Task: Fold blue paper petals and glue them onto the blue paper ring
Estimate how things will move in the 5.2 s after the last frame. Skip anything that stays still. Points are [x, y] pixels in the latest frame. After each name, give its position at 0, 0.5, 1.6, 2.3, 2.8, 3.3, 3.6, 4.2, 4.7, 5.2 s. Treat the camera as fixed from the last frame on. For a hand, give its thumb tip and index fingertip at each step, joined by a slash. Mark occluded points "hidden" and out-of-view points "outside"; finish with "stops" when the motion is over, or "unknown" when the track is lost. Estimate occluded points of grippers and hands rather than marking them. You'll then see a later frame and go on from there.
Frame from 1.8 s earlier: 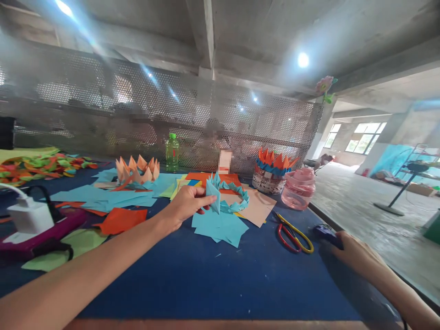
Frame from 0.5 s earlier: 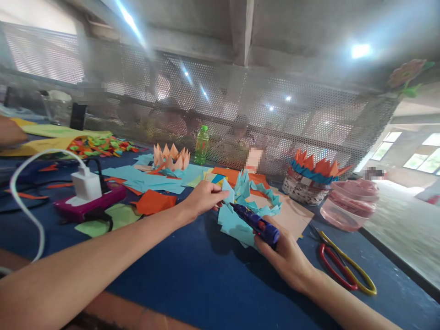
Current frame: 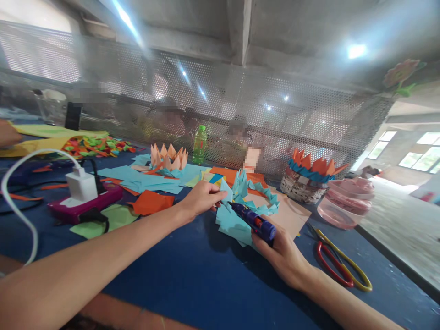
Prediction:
dark blue hot glue gun: [255, 222] [255, 223] [253, 223] [263, 223] [380, 253] [393, 268] [403, 280] stops
folded blue paper petal: [226, 191] [226, 190] [222, 188] [220, 185] [221, 183] [221, 183] [220, 179] [238, 157] [263, 212] [264, 232]
blue paper ring with petals: [254, 196] [254, 196] [254, 196] [254, 196] [254, 196] [254, 196] [248, 193] [235, 211] [258, 227] [254, 227]
left hand: [230, 194]/[223, 204] [229, 194]/[223, 205] [225, 188]/[220, 198] [223, 184]/[219, 194] [223, 183]/[222, 191] [223, 182]/[221, 192] [223, 179]/[221, 188] [242, 157]/[238, 171] [262, 211]/[249, 225] [264, 231]/[266, 242]
right hand: [254, 233]/[257, 239] [253, 233]/[256, 239] [254, 235]/[255, 241] [265, 235]/[267, 238] [365, 254]/[382, 263] [319, 230]/[315, 218] [249, 210]/[254, 199] [259, 233]/[254, 239] [270, 263]/[256, 262] [271, 264]/[265, 274]

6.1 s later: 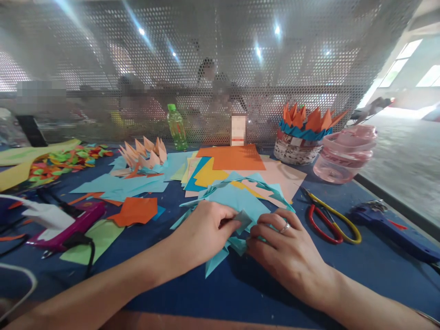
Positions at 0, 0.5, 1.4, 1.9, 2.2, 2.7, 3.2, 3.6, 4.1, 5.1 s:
folded blue paper petal: [243, 221] [243, 221] [246, 221] [245, 222] [248, 227] [243, 229] [244, 230] [244, 233] [244, 230] [245, 229]
left hand: [239, 222]/[225, 238] [242, 225]/[235, 238] [243, 225]/[220, 229] [247, 226]/[221, 232] [252, 223]/[217, 230] [238, 253]/[241, 244] [233, 238]/[249, 237] [232, 235]/[253, 236] [232, 238]/[252, 233] [239, 219]/[247, 197]
right hand: [250, 245]/[252, 249] [246, 245]/[252, 246] [246, 237]/[251, 239] [248, 235]/[250, 240] [247, 236]/[254, 244] [246, 237]/[253, 242] [245, 239]/[254, 243] [241, 251]/[254, 245] [242, 242]/[256, 248] [244, 254]/[256, 243]

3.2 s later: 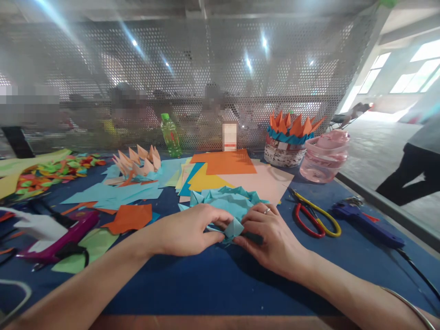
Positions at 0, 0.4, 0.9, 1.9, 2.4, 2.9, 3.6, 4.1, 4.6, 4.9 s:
folded blue paper petal: [234, 229] [234, 232] [235, 229] [236, 228] [239, 214] [244, 203] [244, 207] [244, 214] stops
left hand: [224, 236]/[239, 235] [224, 234]/[243, 234] [223, 236]/[241, 231] [228, 217]/[235, 198] [201, 183]/[205, 177] [191, 179]/[197, 176] [199, 186]/[202, 181] [234, 242]/[240, 236] [232, 239]/[243, 239] [228, 234]/[240, 237]
right hand: [236, 238]/[245, 241] [233, 249]/[244, 243] [233, 241]/[247, 246] [236, 252]/[247, 241] [242, 231]/[246, 233] [248, 218]/[251, 222] [254, 212]/[247, 216] [255, 225]/[249, 224] [257, 226]/[247, 226] [243, 233]/[246, 228]

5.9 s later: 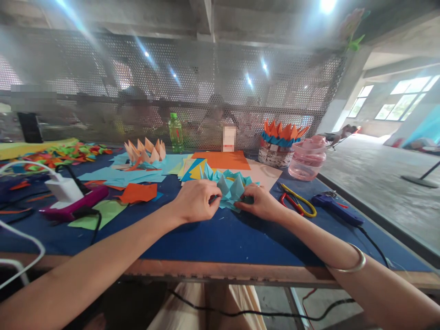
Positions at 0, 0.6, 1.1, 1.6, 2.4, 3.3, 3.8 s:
folded blue paper petal: [237, 189] [237, 188] [237, 188] [237, 187] [236, 188] [235, 186] [229, 181]
left hand: [218, 198]/[219, 201] [225, 195]/[215, 205] [220, 200]/[219, 202] [223, 200]/[222, 201] [220, 198]/[217, 202] [214, 196]/[214, 201] [211, 188]/[212, 192]
right hand: [235, 204]/[240, 205] [236, 204]/[239, 205] [234, 204]/[237, 203] [229, 203]/[234, 203] [230, 203]/[233, 203] [229, 204]/[236, 204] [229, 205]/[233, 192]

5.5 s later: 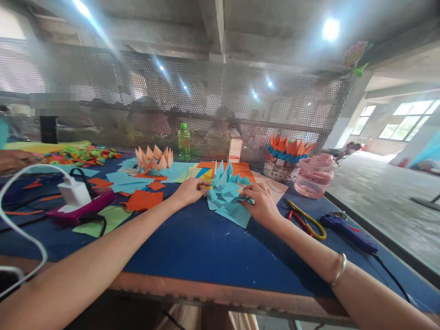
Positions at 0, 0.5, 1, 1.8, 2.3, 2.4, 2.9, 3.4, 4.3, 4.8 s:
blue paper ring with petals: [229, 187] [233, 182] [234, 183] [235, 183] [235, 182] [236, 182] [236, 181] [233, 172] stops
square blue paper sheet: hidden hidden hidden [231, 208] [231, 207] [232, 207] [232, 207] [228, 194] [251, 179] [239, 187]
left hand: [207, 189]/[210, 187] [221, 208]/[221, 204] [224, 206]/[217, 200] [223, 202]/[220, 202] [224, 204]/[222, 202] [222, 201]/[222, 203] [218, 198]/[222, 201] [220, 181]/[218, 183] [221, 204]/[233, 202] [233, 194]/[230, 193]
right hand: [242, 200]/[239, 198] [246, 197]/[243, 196] [245, 198]/[242, 192] [244, 198]/[244, 199] [247, 193]/[247, 193] [247, 193]/[247, 194] [245, 195]/[246, 196] [250, 183]/[242, 190] [266, 178]/[261, 178] [251, 188]/[246, 187]

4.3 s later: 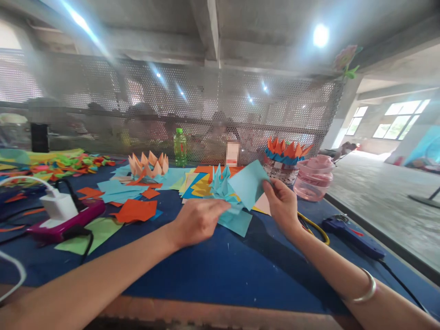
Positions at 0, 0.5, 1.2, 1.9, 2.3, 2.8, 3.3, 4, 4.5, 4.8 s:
square blue paper sheet: [249, 184] [237, 194] [228, 206] [229, 201] [228, 197] [231, 204] [231, 207] [229, 208] [230, 209] [229, 212]
left hand: [217, 213]/[231, 209] [230, 202]/[227, 200] [228, 208]/[226, 210] [222, 202]/[225, 201] [218, 203]/[220, 203] [225, 196]/[231, 197] [229, 207]/[228, 203] [229, 207]/[228, 203] [231, 209]/[229, 204] [234, 220]/[233, 212]
right hand: [264, 183]/[259, 182] [249, 194]/[243, 193] [240, 203]/[237, 204] [246, 200]/[242, 193] [239, 210]/[237, 203] [244, 200]/[246, 203] [242, 201]/[245, 191] [242, 202]/[246, 214] [242, 202]/[240, 209] [241, 206]/[240, 212]

